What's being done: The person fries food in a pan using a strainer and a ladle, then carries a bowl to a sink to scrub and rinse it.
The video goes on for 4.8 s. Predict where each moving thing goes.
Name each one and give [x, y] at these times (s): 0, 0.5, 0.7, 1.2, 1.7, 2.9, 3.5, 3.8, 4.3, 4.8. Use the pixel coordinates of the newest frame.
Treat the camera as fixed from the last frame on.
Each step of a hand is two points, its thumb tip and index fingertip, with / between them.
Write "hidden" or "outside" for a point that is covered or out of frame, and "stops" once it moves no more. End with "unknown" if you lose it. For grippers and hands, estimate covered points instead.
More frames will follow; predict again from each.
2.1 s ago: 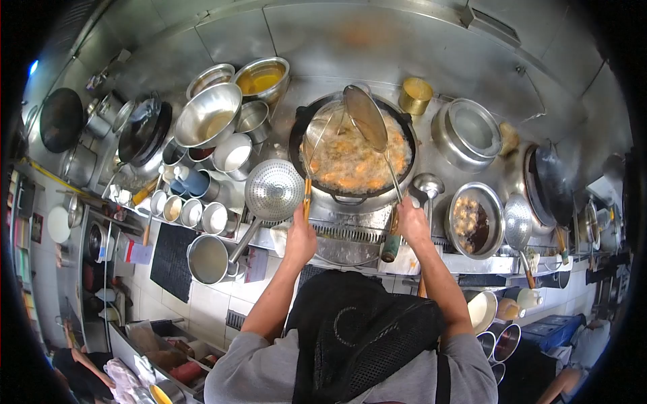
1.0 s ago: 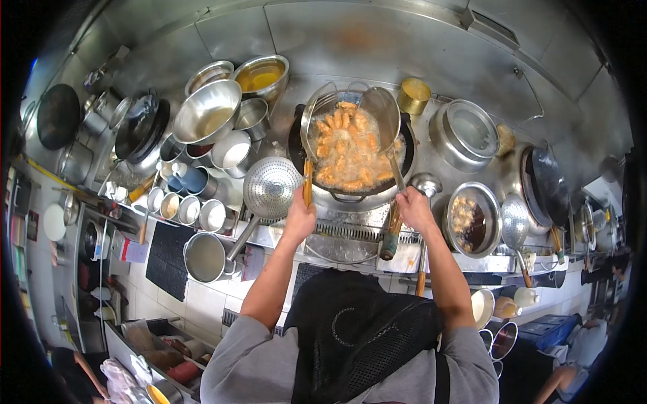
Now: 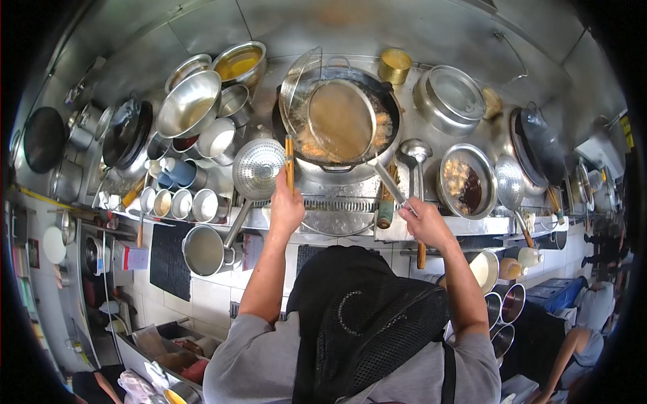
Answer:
fine mesh skimmer with metal handle: [342, 121] [373, 92] [394, 85] [364, 95] [348, 90] [336, 118] [387, 77] [381, 86] [369, 94] [360, 88]
left hand: [292, 189]/[281, 164] [281, 172]/[271, 149] [286, 168]/[277, 147] [292, 172]/[285, 152] [294, 186]/[284, 165] [285, 167]/[276, 147] [281, 176]/[270, 153] [295, 169]/[286, 149] [299, 173]/[292, 156] [296, 181]/[285, 160]
right hand: [402, 209]/[407, 213] [407, 188]/[411, 188] [413, 174]/[417, 176] [377, 158]/[380, 165] [384, 170]/[390, 170] [392, 206]/[398, 205] [408, 163]/[415, 166] [397, 158]/[403, 163] [378, 156]/[379, 164] [388, 169]/[395, 170]

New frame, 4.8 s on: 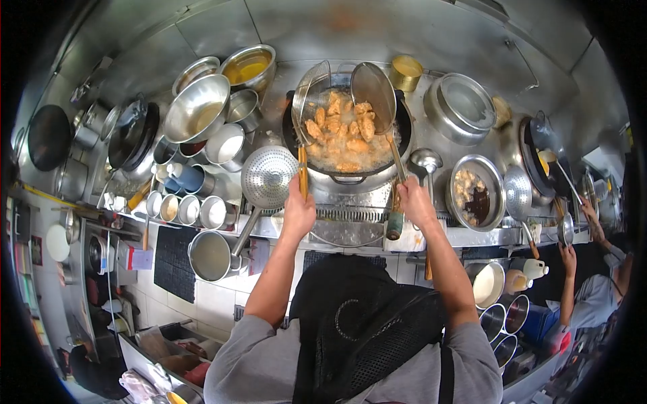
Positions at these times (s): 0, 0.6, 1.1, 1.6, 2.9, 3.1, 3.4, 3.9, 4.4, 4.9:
wire spider strainer with wooden handle: [310, 98] [316, 97] [310, 99] [289, 94] [312, 94] [311, 92] [309, 92] [296, 103] [290, 89] [298, 76]
fine mesh skimmer with metal handle: [373, 98] [378, 97] [365, 100] [344, 132] [377, 109] [374, 101] [364, 100] [355, 101] [331, 113] [410, 69]
left hand: [307, 193]/[297, 171] [311, 193]/[301, 169] [305, 196]/[294, 172] [290, 187]/[277, 163] [307, 184]/[298, 165] [303, 182]/[293, 159] [308, 177]/[295, 155] [306, 186]/[294, 164] [296, 181]/[283, 158] [297, 178]/[284, 152]
right hand: [400, 182]/[406, 183] [403, 192]/[409, 195] [396, 202]/[403, 204] [400, 222]/[406, 220] [385, 170]/[387, 178] [392, 175]/[397, 180] [395, 184]/[402, 183] [392, 193]/[400, 194] [375, 201]/[381, 204] [419, 172]/[422, 177]

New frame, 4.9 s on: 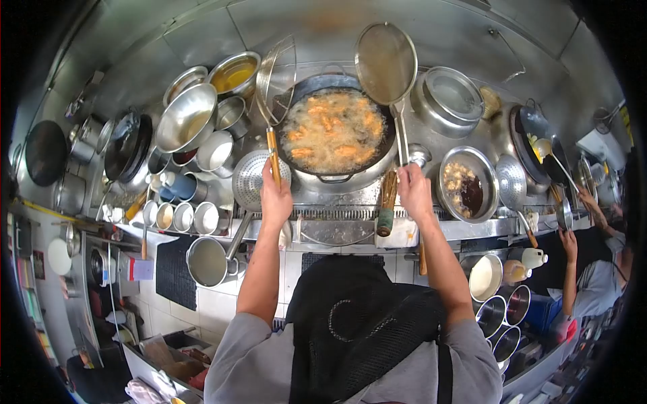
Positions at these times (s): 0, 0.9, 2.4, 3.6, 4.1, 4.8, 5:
wire spider strainer with wooden handle: [276, 81] [406, 43] [285, 104] [264, 106] [287, 112] [278, 105] [279, 103]
fine mesh skimmer with metal handle: [386, 64] [433, 74] [341, 102] [318, 136] [335, 108] [340, 106] [345, 96]
left hand: [281, 179]/[267, 155] [369, 108]/[368, 77] [287, 184]/[274, 163] [278, 194]/[264, 174] [286, 192]/[277, 174] [277, 189]/[267, 169] [277, 189]/[266, 168]
right hand: [402, 166]/[406, 171] [444, 149]/[446, 150] [386, 179]/[391, 187] [390, 219]/[395, 219] [389, 201]/[389, 196] [388, 194]/[392, 196] [386, 175]/[390, 175]

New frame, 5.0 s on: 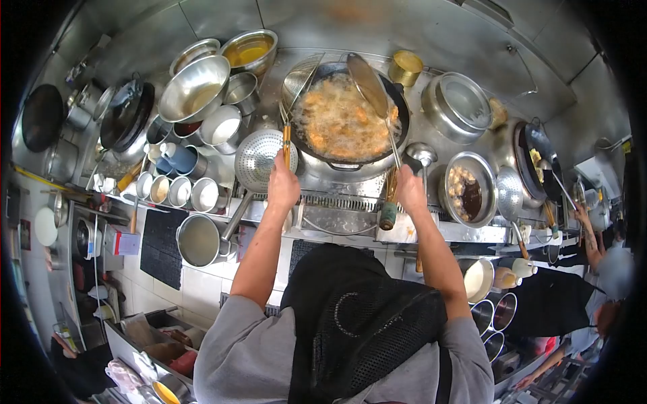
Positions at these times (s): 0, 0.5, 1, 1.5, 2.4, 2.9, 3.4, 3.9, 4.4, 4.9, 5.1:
wire spider strainer with wooden handle: [301, 83] [305, 93] [309, 87] [298, 93] [299, 94] [292, 87] [311, 89] [306, 78] [304, 94] [310, 85] [316, 96]
fine mesh skimmer with metal handle: [368, 86] [397, 97] [380, 105] [371, 86] [360, 96] [349, 92] [353, 93] [350, 90] [380, 98] [399, 136] [414, 126]
left hand: [287, 170]/[278, 147] [299, 173]/[292, 152] [299, 174]/[291, 152] [291, 179]/[279, 155] [293, 182]/[283, 158] [290, 190]/[279, 166] [296, 184]/[286, 160] [298, 178]/[287, 153] [285, 170]/[293, 149] [275, 145]/[278, 127] [278, 149]/[287, 132]
right hand: [398, 169]/[402, 170] [408, 172]/[409, 177] [394, 163]/[395, 169] [408, 168]/[413, 170] [373, 170]/[372, 175] [364, 173]/[364, 179] [373, 174]/[375, 179] [374, 176]/[378, 180] [388, 195]/[388, 187] [380, 207]/[381, 203] [391, 203]/[390, 198]

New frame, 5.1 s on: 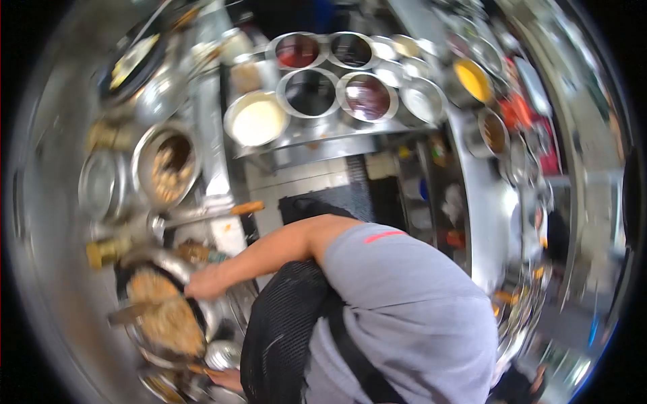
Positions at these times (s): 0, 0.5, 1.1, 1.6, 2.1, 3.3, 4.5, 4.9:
wire spider strainer with wooden handle: [164, 359] [158, 377] [170, 379] [158, 357] [161, 366] [166, 386] [166, 377] [166, 378]
fine mesh skimmer with metal handle: [133, 313] [151, 329] [113, 301] [130, 309] [133, 341] [150, 352] stops
left hand: [215, 369]/[200, 369] [224, 373]/[210, 383] [226, 366]/[214, 376] [211, 346]/[204, 347] [215, 353]/[205, 361] [223, 365]/[215, 377] [237, 362]/[226, 374] [235, 362]/[224, 372]
right hand: [201, 295]/[198, 292] [204, 277]/[205, 270] [158, 264]/[157, 258] [167, 284]/[171, 282] [167, 302]/[169, 295] [187, 315]/[192, 310] [180, 315]/[180, 310] [186, 316]/[185, 311]

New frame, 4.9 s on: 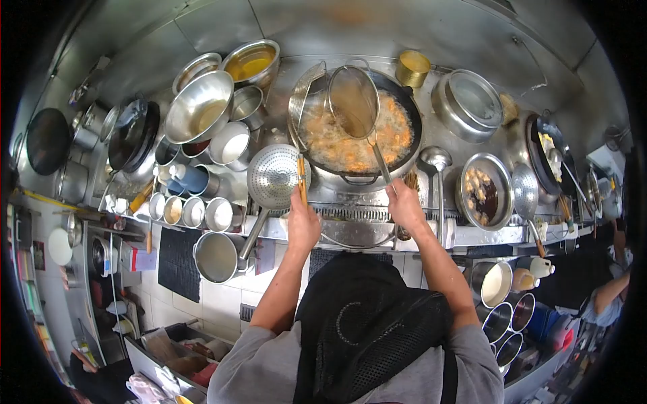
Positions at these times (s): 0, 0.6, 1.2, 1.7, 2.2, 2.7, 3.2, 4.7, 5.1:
wire spider strainer with wooden handle: [307, 101] [303, 96] [306, 93] [302, 74] [329, 91] [324, 103] [321, 105] [302, 95] [313, 93]
fine mesh skimmer with metal handle: [354, 101] [417, 103] [385, 94] [357, 104] [370, 135] [397, 96] [400, 93] [360, 107] [359, 127]
left hand: [309, 207]/[295, 185] [295, 184]/[286, 162] [290, 186]/[282, 163] [280, 162]/[273, 137] [292, 169]/[292, 145] [308, 200]/[297, 175] [329, 186]/[320, 168] [308, 188]/[292, 165] [309, 178]/[297, 154]
right hand: [389, 185]/[393, 186] [433, 204]/[436, 209] [418, 173]/[423, 177] [419, 205]/[421, 216] [442, 214]/[446, 214] [451, 188]/[452, 190] [436, 154]/[437, 157] [416, 204]/[418, 210] [423, 211]/[426, 211]

